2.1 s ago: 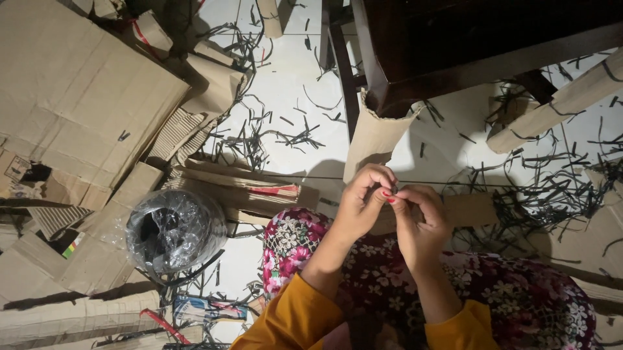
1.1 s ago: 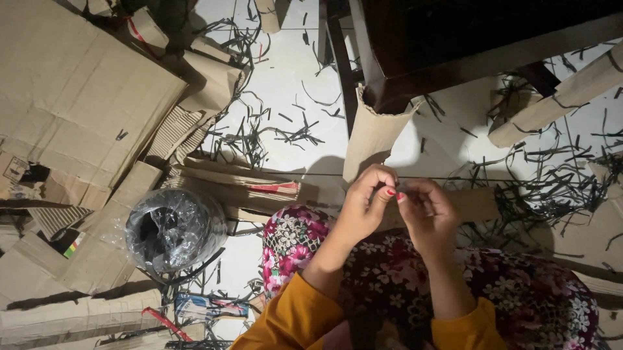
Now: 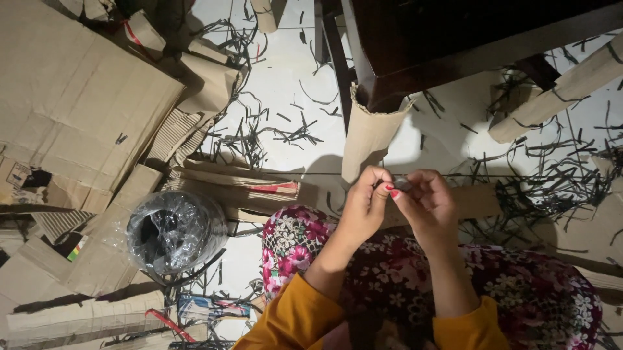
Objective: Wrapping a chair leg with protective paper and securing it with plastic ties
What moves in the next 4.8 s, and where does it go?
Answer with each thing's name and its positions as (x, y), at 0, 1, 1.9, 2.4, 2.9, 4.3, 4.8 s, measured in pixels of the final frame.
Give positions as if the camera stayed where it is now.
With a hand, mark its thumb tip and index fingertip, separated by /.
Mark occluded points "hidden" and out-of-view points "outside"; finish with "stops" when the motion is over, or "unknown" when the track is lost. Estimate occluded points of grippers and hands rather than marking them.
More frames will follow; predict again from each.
black plastic tie strip: (401, 185) (397, 185) (404, 192) (426, 205) (419, 192) (410, 174) (396, 138)
left hand: (390, 181)/(393, 184) (405, 192)/(401, 175) (357, 162)/(365, 164) (406, 206)/(407, 207) (361, 182)/(363, 183) (367, 174)/(367, 163) (321, 142)/(325, 128)
right hand: (393, 193)/(405, 183) (407, 186)/(407, 183) (431, 193)/(436, 189) (472, 190)/(465, 201) (478, 185)/(482, 184) (462, 189)/(464, 178) (477, 145)/(480, 134)

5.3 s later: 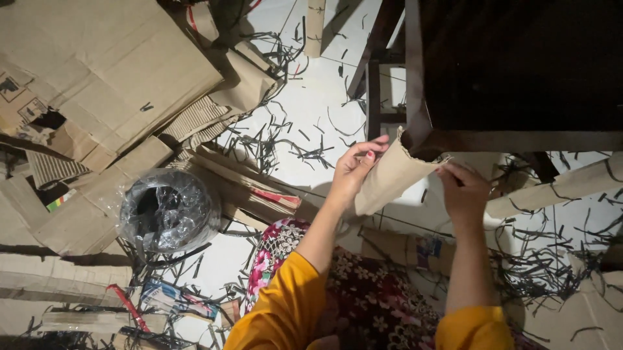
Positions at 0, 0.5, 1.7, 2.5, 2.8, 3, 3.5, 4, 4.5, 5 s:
black plastic tie strip: (397, 152) (376, 156) (409, 176) (408, 181) (410, 179) (407, 179) (409, 172) (404, 169) (407, 170) (414, 169)
left hand: (372, 150)/(380, 146) (345, 151)/(343, 144) (401, 177)/(409, 159) (405, 190)/(406, 168) (406, 191)/(404, 188) (398, 182)/(396, 179) (392, 163)/(390, 166) (396, 180)/(385, 168) (399, 165)/(397, 170) (401, 164)/(400, 169)
right hand: (443, 167)/(443, 165) (440, 179)/(438, 177) (415, 178)/(430, 182) (417, 192)/(409, 196) (415, 192)/(410, 200) (416, 182)/(418, 186) (425, 185)/(427, 192) (434, 166)/(426, 175) (402, 199)/(402, 202) (421, 165)/(426, 169)

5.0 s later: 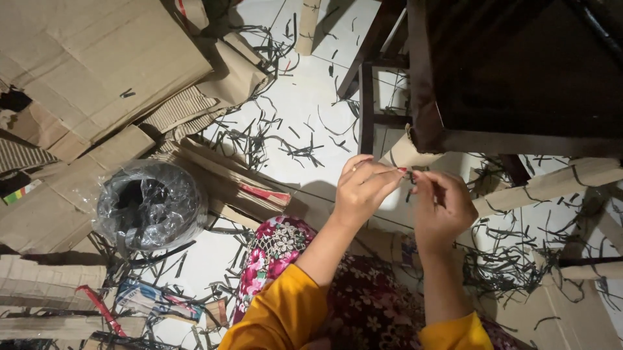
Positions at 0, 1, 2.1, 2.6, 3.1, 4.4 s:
black plastic tie strip: (407, 174) (402, 174) (392, 170) (396, 181) stops
black plastic tie strip: hidden hidden hidden hidden (364, 257) (384, 273)
left hand: (401, 169)/(399, 175) (397, 180)/(398, 171) (379, 182)/(367, 174) (373, 271)/(369, 267) (366, 329)/(359, 324) (365, 348)/(359, 330)
right hand: (418, 170)/(422, 175) (401, 181)/(400, 183) (403, 228)/(403, 224) (413, 274)/(409, 267) (384, 254)/(382, 262) (405, 269)/(408, 266)

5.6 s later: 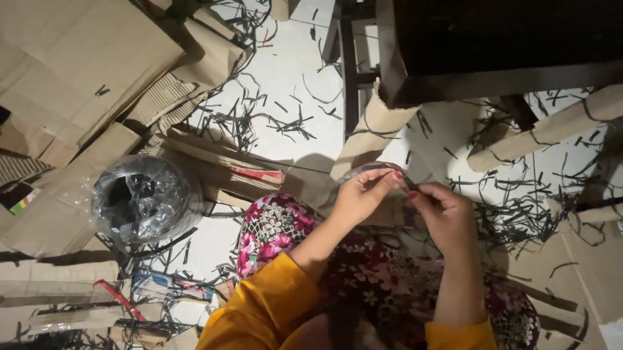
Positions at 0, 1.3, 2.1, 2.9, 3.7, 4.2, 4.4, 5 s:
black plastic tie strip: (401, 177) (373, 156) (405, 153) (344, 135) (389, 155) (388, 165) (389, 166) (386, 173)
left hand: (401, 176)/(399, 172) (386, 169)/(393, 160) (381, 161)/(387, 161) (312, 134)/(318, 136) (379, 167)/(382, 156) (388, 179)/(387, 154) (388, 185)/(389, 154) (381, 182)/(375, 140)
right hand: (410, 193)/(412, 194) (403, 173)/(398, 174) (431, 173)/(426, 168) (390, 215)/(395, 214) (386, 174)/(387, 171) (397, 170)/(396, 167) (397, 170)/(396, 168) (394, 175)/(393, 174)

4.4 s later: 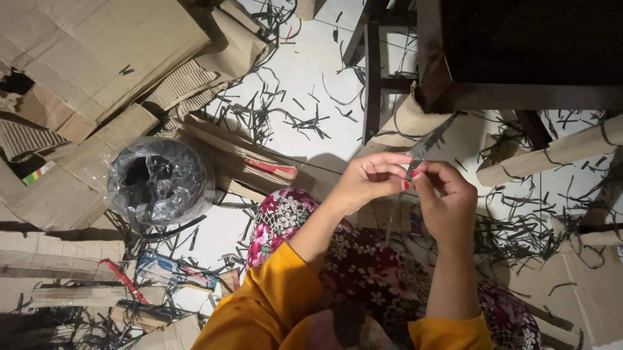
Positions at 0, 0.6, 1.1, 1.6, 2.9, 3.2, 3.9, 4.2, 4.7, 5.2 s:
black plastic tie strip: (412, 169) (409, 175) (407, 176) (410, 176) (423, 195) (424, 196) (440, 163) (411, 170) (432, 196) (420, 191)
left hand: (408, 187)/(410, 158) (402, 184)/(399, 143) (403, 181)/(392, 145) (404, 180)/(392, 145) (393, 212)/(388, 217) (367, 186)/(356, 187) (401, 172)/(411, 187) (412, 179)/(413, 193) (385, 234)/(381, 238) (416, 184)/(419, 182)
right hand: (418, 174)/(417, 172) (416, 179)/(414, 177) (414, 182)/(414, 179) (416, 184)/(416, 182) (467, 183)/(461, 192) (521, 194)/(529, 213) (469, 177)/(480, 163) (407, 177)/(411, 170) (478, 173)/(479, 163) (428, 206)/(428, 197)

